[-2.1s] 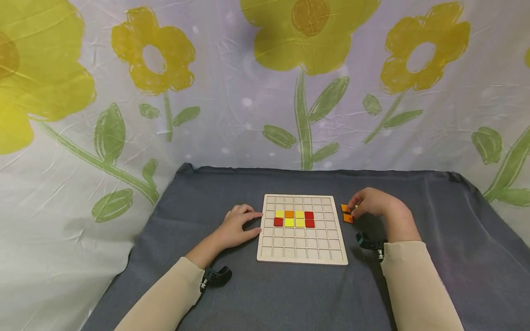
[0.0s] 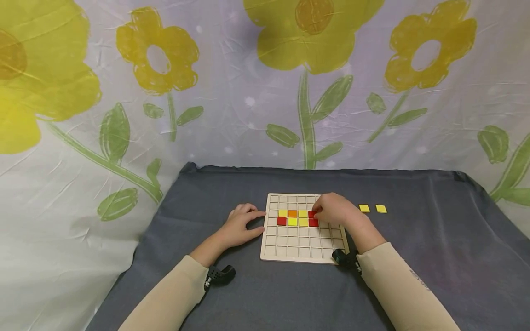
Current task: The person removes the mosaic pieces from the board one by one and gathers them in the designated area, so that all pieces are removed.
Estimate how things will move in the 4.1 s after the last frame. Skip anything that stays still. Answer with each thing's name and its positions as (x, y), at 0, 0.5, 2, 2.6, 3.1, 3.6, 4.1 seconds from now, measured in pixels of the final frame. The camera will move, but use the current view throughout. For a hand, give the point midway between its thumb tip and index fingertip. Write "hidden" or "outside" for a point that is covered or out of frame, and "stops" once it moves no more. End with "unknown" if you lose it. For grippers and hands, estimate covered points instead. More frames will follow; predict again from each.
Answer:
red square mosaic tile: (312, 214) (312, 214) (328, 194) (344, 185) (363, 180) (382, 180) (400, 192)
right hand: (305, 214) (306, 214) (321, 194) (339, 185) (357, 180) (375, 180) (394, 191)

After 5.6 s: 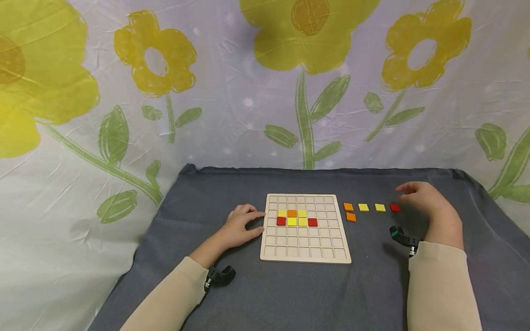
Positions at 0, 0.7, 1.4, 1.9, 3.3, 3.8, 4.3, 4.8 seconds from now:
right hand: (390, 194) (361, 179) (327, 187) (304, 203) (297, 216) (295, 211) (296, 212) (301, 208)

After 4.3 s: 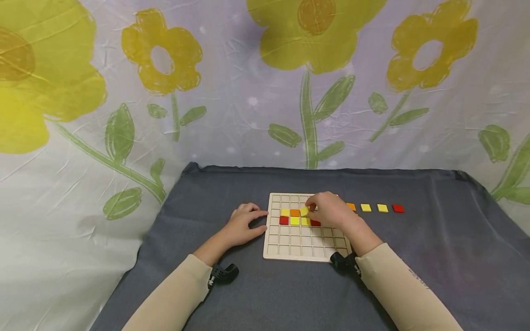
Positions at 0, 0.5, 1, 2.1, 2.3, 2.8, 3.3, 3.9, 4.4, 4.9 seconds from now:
yellow square mosaic tile: (305, 211) (308, 208) (317, 205) (347, 187) (353, 188) (366, 193) (372, 206) (370, 218) stops
right hand: (299, 211) (304, 207) (313, 204) (342, 188) (348, 188) (361, 193) (366, 205) (364, 217) (364, 211) (359, 198)

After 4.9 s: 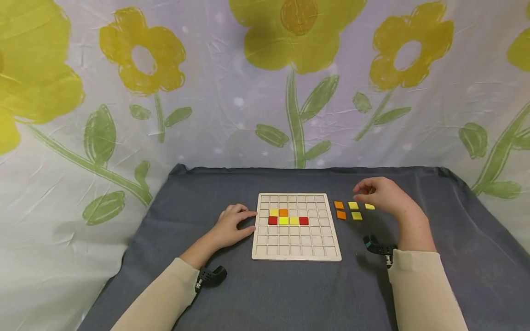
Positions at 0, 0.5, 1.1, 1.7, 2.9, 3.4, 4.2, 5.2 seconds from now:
orange square mosaic tile: (283, 212) (283, 212) (283, 212) (283, 212) (281, 211) (282, 210) (299, 192) (350, 179)
right hand: (346, 196) (330, 192) (301, 201) (283, 210) (277, 210) (277, 210) (295, 193) (346, 179)

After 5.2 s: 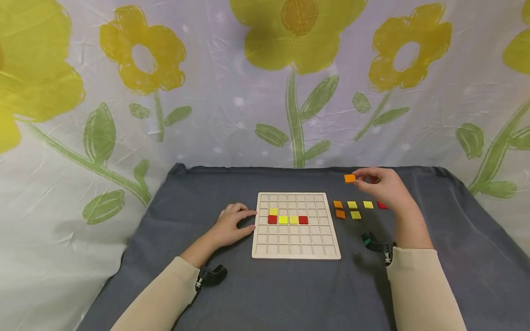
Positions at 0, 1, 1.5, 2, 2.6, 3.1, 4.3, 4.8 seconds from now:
orange square mosaic tile: (349, 178) (375, 203) (372, 214) stops
right hand: (345, 179) (370, 200) (367, 211) (367, 211) (359, 192) (342, 175) (279, 188) (272, 205)

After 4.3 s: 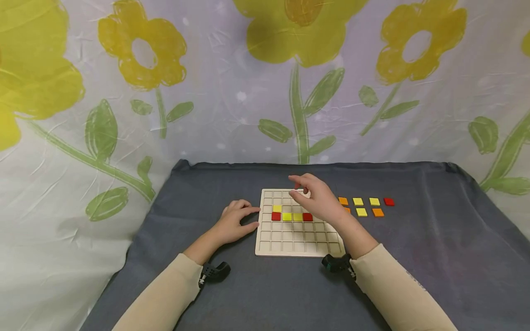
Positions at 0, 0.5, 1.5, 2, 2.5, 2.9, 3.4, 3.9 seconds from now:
yellow square mosaic tile: (277, 209) (277, 209) (275, 208) (276, 208) (276, 208) (279, 200) (297, 188) (318, 179)
right hand: (282, 185) (275, 202) (272, 206) (272, 209) (272, 208) (276, 202) (294, 189) (315, 180)

